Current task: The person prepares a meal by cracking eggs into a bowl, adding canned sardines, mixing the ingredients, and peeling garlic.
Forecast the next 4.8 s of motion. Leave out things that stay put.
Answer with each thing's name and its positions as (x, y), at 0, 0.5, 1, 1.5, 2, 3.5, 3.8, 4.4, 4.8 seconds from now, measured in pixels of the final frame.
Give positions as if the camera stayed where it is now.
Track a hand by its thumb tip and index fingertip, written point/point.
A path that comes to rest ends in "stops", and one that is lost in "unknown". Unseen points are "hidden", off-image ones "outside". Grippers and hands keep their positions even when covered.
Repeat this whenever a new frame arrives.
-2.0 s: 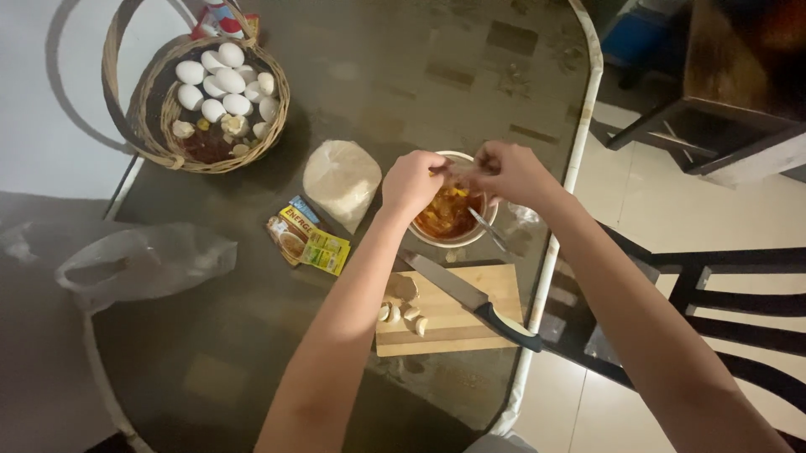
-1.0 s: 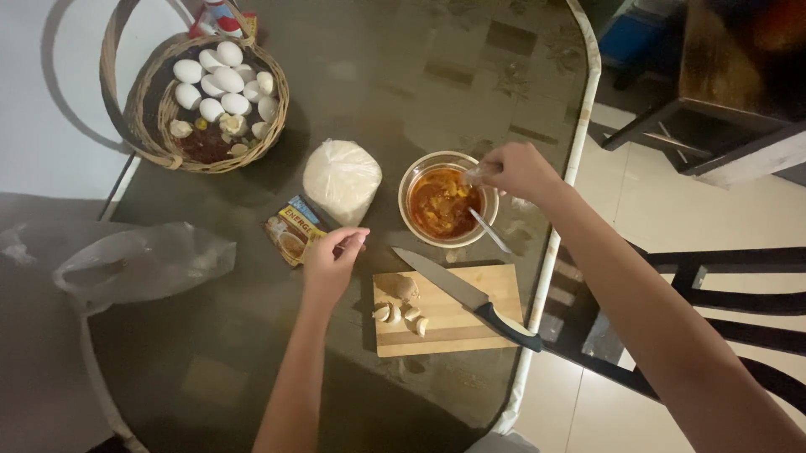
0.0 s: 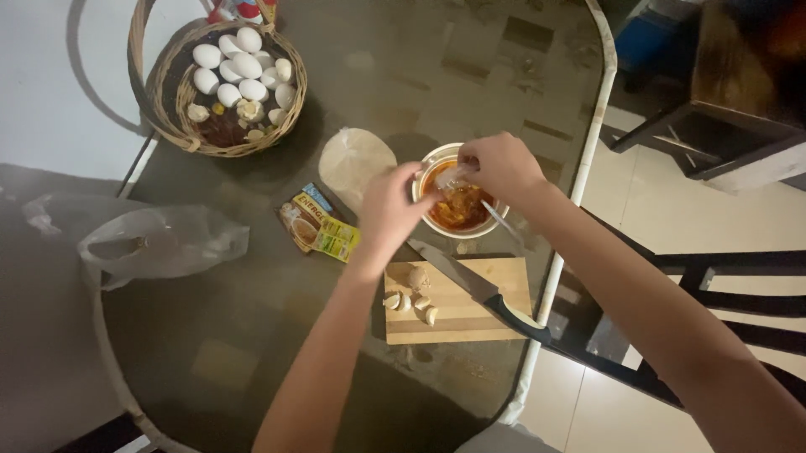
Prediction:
clear plastic seasoning packet: (451, 177) (475, 187) (467, 185) (466, 176) (479, 173) (454, 160) (516, 158) (668, 450) outside
left hand: (440, 197)/(426, 168) (455, 185)/(457, 181) (439, 188)/(442, 179) (437, 176)/(448, 166) (455, 173)/(461, 166) (396, 213)/(386, 205) (416, 225)/(410, 218) (597, 406)/(581, 376) outside
right hand: (464, 174)/(464, 162) (493, 189)/(489, 174) (483, 185)/(479, 170) (485, 175)/(484, 161) (484, 190)/(486, 166) (467, 165)/(461, 152) (508, 161)/(510, 166) (712, 444)/(687, 422) outside

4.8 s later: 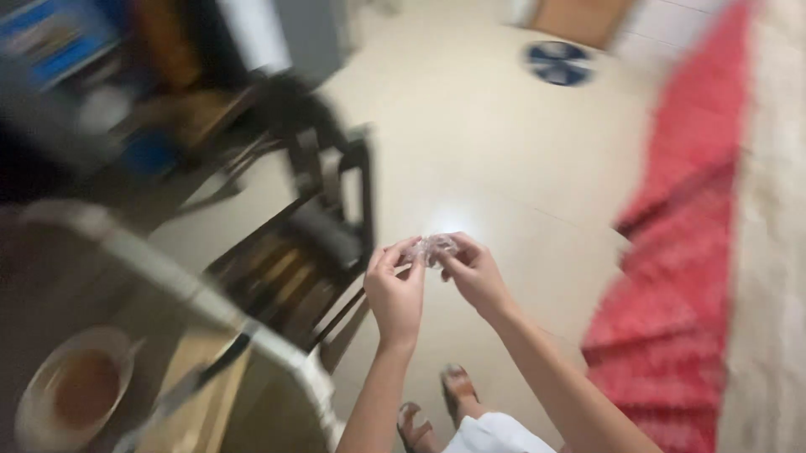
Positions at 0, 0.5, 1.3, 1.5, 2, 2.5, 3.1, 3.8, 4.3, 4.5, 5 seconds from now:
clear plastic seasoning packet: (431, 249) outside outside outside outside outside hidden hidden hidden hidden hidden
black-handled kitchen knife: (189, 388) (189, 388) (189, 388) (189, 388) (189, 388) (189, 388) (189, 388) (189, 388) (189, 388) (189, 404) (199, 431)
wooden cutting board: (195, 396) (195, 396) (195, 396) (195, 396) (195, 396) (195, 396) (195, 396) (195, 396) (195, 396) (200, 424) (213, 447)
garlic clove: (202, 441) (202, 441) (202, 441) (202, 441) (202, 441) (202, 441) (202, 441) (202, 441) (202, 441) (207, 449) outside
left hand: (418, 254)/(416, 237) outside outside outside outside outside (614, 295)/(614, 297) outside (217, 451)/outside (210, 449)/outside outside
right hand: (437, 251)/(430, 247) outside outside outside outside outside (645, 326)/(645, 313) (326, 417)/(321, 411) (245, 386)/(213, 368) (236, 418)/(173, 383) (274, 439)/(185, 420)

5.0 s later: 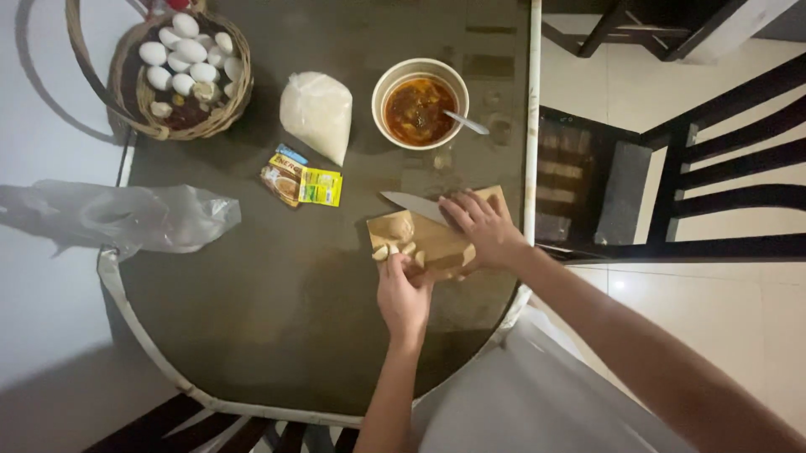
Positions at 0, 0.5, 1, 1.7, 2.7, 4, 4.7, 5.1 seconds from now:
black-handled kitchen knife: (441, 214) (459, 246) (467, 265) (456, 264) (447, 246) (479, 222) (472, 222) (461, 200)
wooden cutting board: (440, 237) (439, 261) stops
garlic clove: (419, 255) (417, 278) (435, 271) (455, 255) hidden (423, 217) (429, 210) (440, 208)
left hand: (428, 273)/(409, 264) (418, 282)/(413, 279) (438, 276)/(436, 267) (446, 257)/(452, 249) (445, 255)/(448, 253) (419, 219)/(418, 213) (424, 212)/(425, 206) (437, 216)/(440, 209)
right hand: (462, 280)/(445, 197) (469, 269)/(469, 233) (481, 285)/(481, 268) (473, 287)/(464, 248) (460, 261)/(463, 255) (471, 196)/(466, 199) (464, 207)/(461, 204) (445, 214)/(452, 203)

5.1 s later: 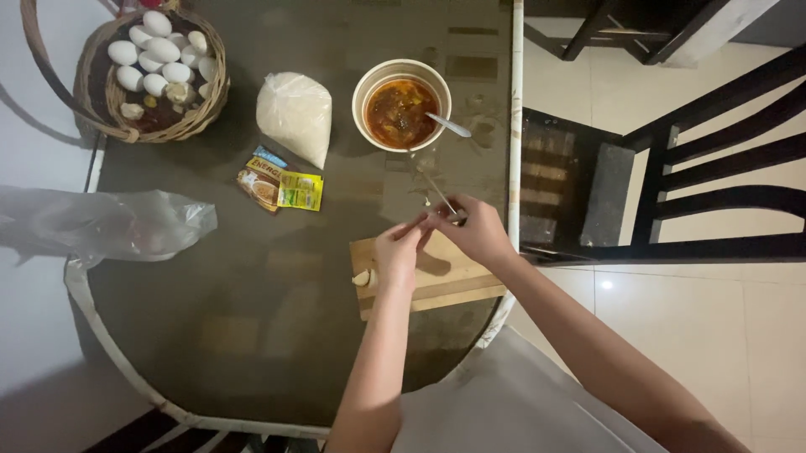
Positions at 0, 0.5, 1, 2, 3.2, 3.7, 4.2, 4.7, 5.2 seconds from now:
black-handled kitchen knife: (447, 206) (470, 190) (460, 191) (450, 198) (458, 184) (444, 198) (445, 199) (480, 188) (467, 199)
right hand: (432, 221)/(439, 210) (454, 198)/(457, 202) (449, 213)/(458, 203) (431, 212)/(443, 200) (448, 207)/(451, 199) (433, 220)/(435, 205) (434, 220)/(437, 208) (452, 209)/(455, 204) (443, 214)/(439, 209)

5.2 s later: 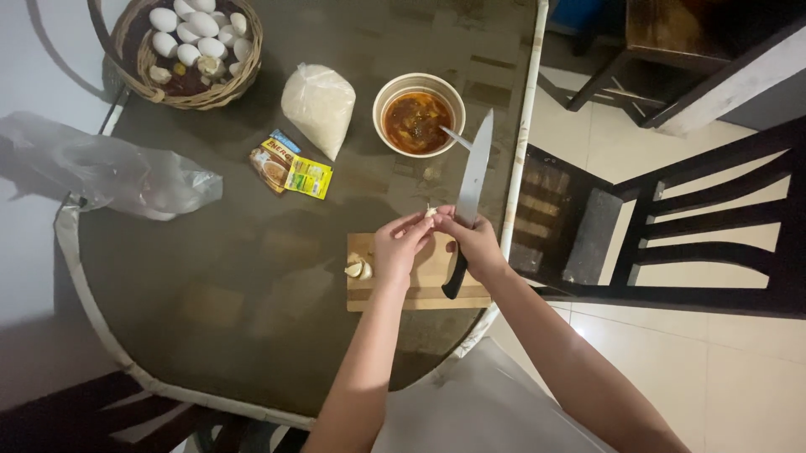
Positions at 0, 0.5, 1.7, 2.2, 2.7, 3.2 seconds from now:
black-handled kitchen knife: (467, 208) (472, 208) (469, 207) (469, 207) (486, 203) (467, 213)
right hand: (443, 218)/(439, 214) (443, 218)/(443, 213) (443, 214)/(440, 215) (445, 213)/(442, 217) (461, 207)/(457, 206) (451, 210)/(440, 209)

